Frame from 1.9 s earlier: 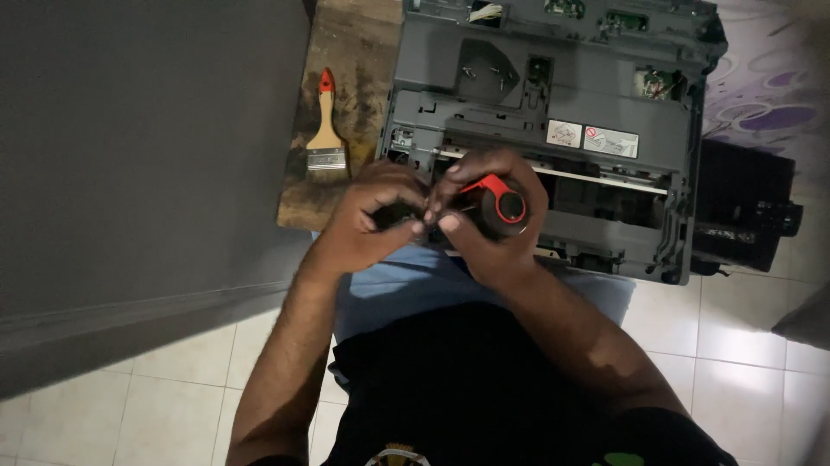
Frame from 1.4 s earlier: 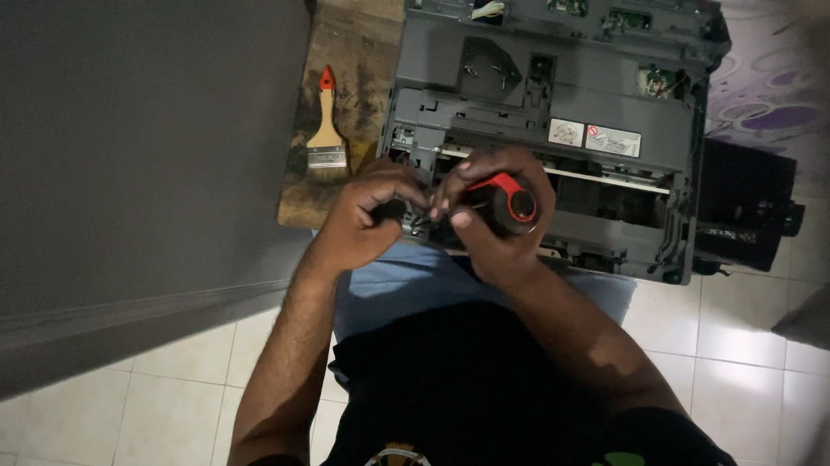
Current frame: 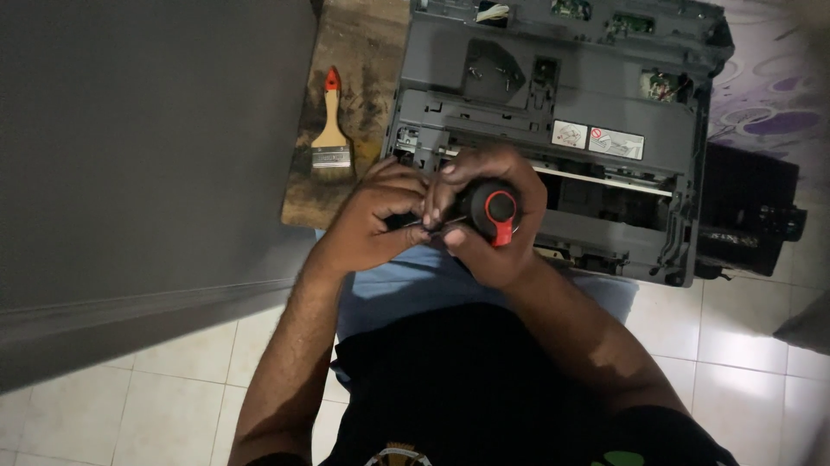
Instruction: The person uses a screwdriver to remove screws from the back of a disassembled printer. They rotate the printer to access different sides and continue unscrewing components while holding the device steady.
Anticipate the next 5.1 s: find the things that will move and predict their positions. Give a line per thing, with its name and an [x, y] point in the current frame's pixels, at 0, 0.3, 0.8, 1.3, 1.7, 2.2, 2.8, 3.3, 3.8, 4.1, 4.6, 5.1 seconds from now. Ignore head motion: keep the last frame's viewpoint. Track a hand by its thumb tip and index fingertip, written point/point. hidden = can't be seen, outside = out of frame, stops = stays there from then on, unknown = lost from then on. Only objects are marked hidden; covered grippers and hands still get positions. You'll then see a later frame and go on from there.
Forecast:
red and black screwdriver: [484, 211] [488, 210] [597, 237] [616, 240] [622, 244] [621, 236] [641, 241] [650, 240] [540, 189] [484, 178] [469, 176] [473, 183]
left hand: [439, 226]/[426, 228] [442, 229]/[432, 228] [411, 239]/[411, 228] [415, 232]/[417, 241] [428, 226]/[417, 244] [422, 215]/[423, 234] [444, 220]/[437, 237] [452, 228]/[454, 226] [452, 242]/[459, 201] [442, 223]/[452, 213] [434, 225]/[417, 231] [439, 228]/[424, 233]
right hand: [444, 230]/[448, 176] [453, 224]/[455, 176] [595, 264]/[609, 198] [618, 269]/[621, 197] [620, 263]/[622, 205] [636, 286]/[627, 195] [646, 245]/[649, 199] [658, 244]/[658, 195] [562, 172]/[558, 139] [458, 170]/[482, 134] [435, 180]/[448, 141] [441, 188]/[446, 150]

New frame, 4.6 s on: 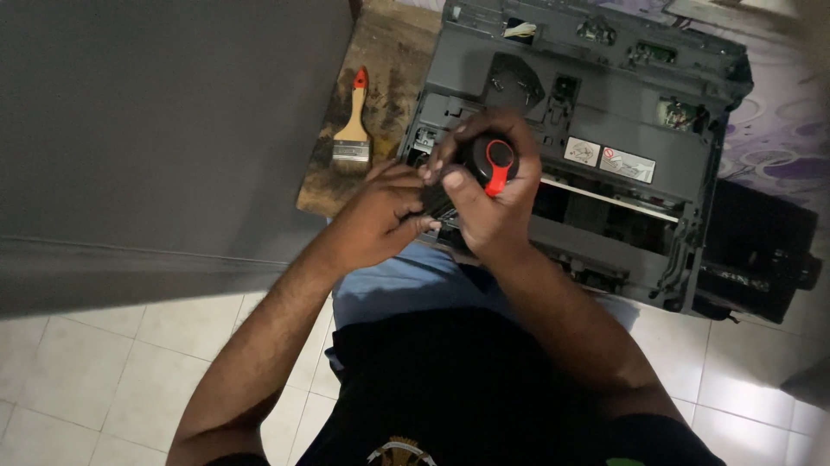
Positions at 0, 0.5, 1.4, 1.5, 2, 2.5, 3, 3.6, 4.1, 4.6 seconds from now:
red and black screwdriver: [477, 168] [480, 174] [435, 180] [438, 180] [456, 186] [558, 192] [690, 234] [687, 225] [679, 222] [678, 221]
left hand: [441, 219]/[424, 224] [446, 222]/[431, 226] [445, 220]/[410, 224] [446, 226]/[419, 228] [442, 225]/[447, 215] [402, 235]/[426, 226] [422, 228]/[431, 229] [419, 220]/[429, 222] [413, 219]/[431, 222] [427, 215]/[443, 217]
right hand: [445, 167]/[461, 134] [449, 175]/[458, 142] [417, 206]/[450, 132] [432, 207]/[447, 129] [480, 205]/[475, 135] [616, 213]/[631, 135] [797, 254]/[714, 200] [788, 237]/[789, 190] [774, 232]/[769, 182] [770, 228]/[759, 185]

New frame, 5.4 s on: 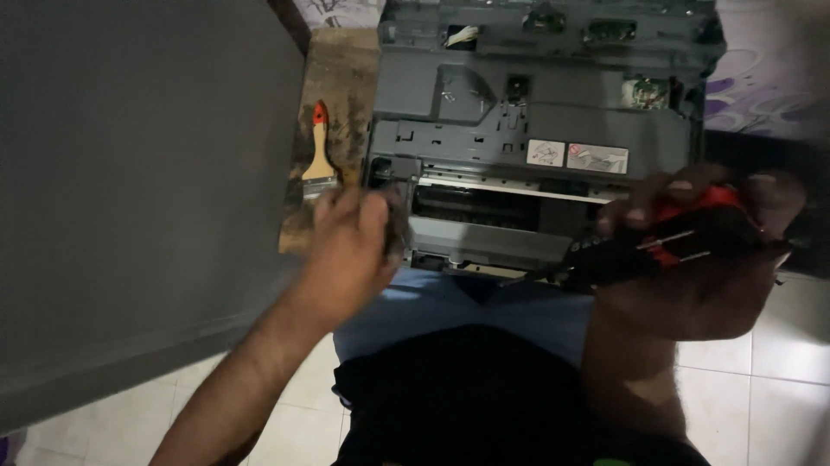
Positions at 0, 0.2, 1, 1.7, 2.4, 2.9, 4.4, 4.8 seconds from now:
red and black screwdriver: [661, 241] [675, 247] [729, 260] [819, 363] [769, 385] [732, 386] [753, 415] [707, 433]
gray disassembled printer: [533, 145] [533, 145] [533, 145] [533, 145] [567, 189] [565, 198] [581, 211] [589, 226]
left hand: [389, 248]/[388, 207] [419, 137]/[410, 113] [380, 139]/[390, 138] [323, 176]/[327, 162] [468, 373]/[417, 282] [406, 109]/[387, 72] unknown
right hand: [773, 247]/[752, 195] [795, 257]/[779, 202] outside outside [748, 333]/[765, 276] [703, 315]/[718, 307] [731, 352]/[790, 320] [679, 364]/[755, 309]

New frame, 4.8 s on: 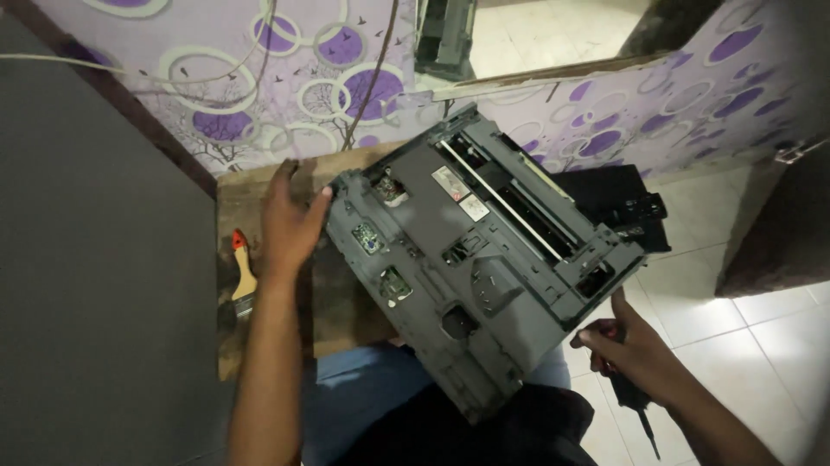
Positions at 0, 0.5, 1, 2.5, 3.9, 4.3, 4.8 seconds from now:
red and black screwdriver: [626, 378] [639, 303] [540, 184] [588, 187] stops
gray disassembled printer: [482, 256] [475, 266] [414, 228] [374, 227] stops
left hand: [326, 189]/[300, 166] [330, 269]/[326, 269] [298, 315]/[285, 302] [263, 319]/[251, 298] stops
right hand: [583, 332]/[609, 274] [588, 273]/[595, 240] [510, 181]/[512, 142] [566, 193]/[572, 130] [563, 191]/[569, 137] [565, 195]/[572, 140] [556, 193]/[563, 139]

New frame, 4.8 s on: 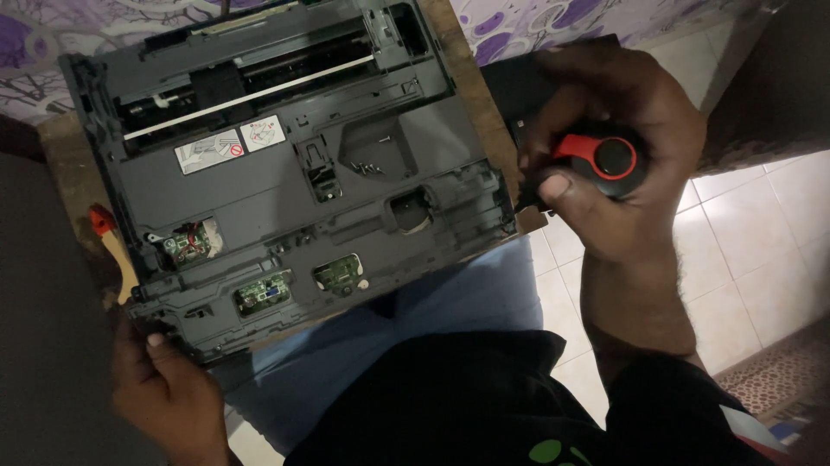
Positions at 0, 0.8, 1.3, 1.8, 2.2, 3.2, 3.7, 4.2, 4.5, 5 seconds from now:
red and black screwdriver: [584, 166] [639, 175] [644, 161] [625, 141] [626, 156] [624, 161] [617, 159] [616, 168] [627, 163] [626, 189]
left hand: [147, 336]/[129, 309] [330, 298]/[325, 265] [537, 211]/[515, 209] [550, 217]/[533, 207] [543, 219]/[533, 202] [549, 226]/[537, 199] [549, 221]/[537, 199] [548, 223]/[535, 207] [546, 215]/[531, 216] [551, 224]/[537, 213]
right hand: [537, 175]/[551, 65] [659, 210]/[605, 150] [696, 197]/[601, 120] [637, 131]/[681, 68] [648, 227]/[660, 52] [584, 201]/[690, 40] [582, 193]/[706, 29] [567, 200]/[661, 55] [576, 192]/[665, 57] [588, 196]/[663, 83]

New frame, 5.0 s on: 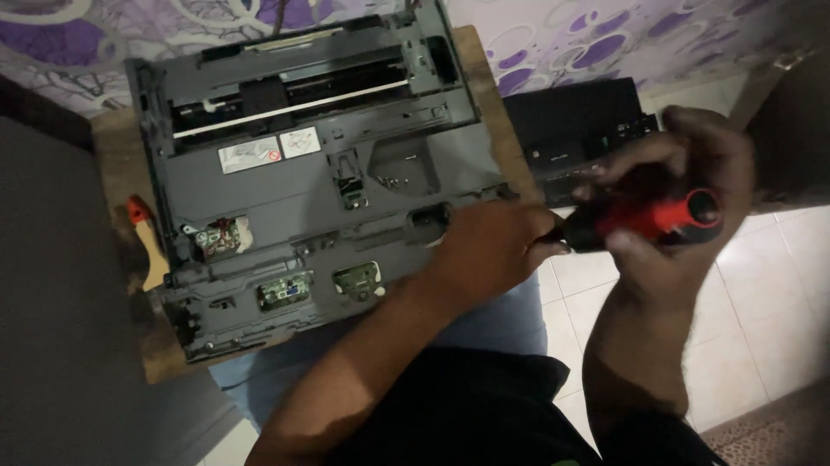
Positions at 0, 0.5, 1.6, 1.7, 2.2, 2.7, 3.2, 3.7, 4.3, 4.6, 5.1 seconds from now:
red and black screwdriver: [638, 220] [642, 228] [633, 285] [648, 291] [559, 185] [348, 282] [342, 276] [344, 277] [346, 290] [346, 293] [378, 332]
left hand: [563, 251]/[549, 240] [564, 254]/[554, 237] [521, 250]/[517, 250] [513, 245]/[516, 243] [395, 200]/[402, 184] [354, 301]/[350, 293] [350, 299]/[346, 302] [349, 300]/[336, 308] [360, 300]/[371, 291] [353, 292]/[373, 284] [348, 306]/[366, 316]
right hand: [602, 224]/[675, 129] [595, 236]/[675, 132] [591, 317]/[611, 245] [603, 317]/[629, 245] [520, 213]/[553, 126] [313, 314]/[316, 235] [308, 308]/[312, 241] [308, 310]/[315, 243] [318, 330]/[331, 250] [319, 319]/[331, 266] [349, 381]/[333, 352]

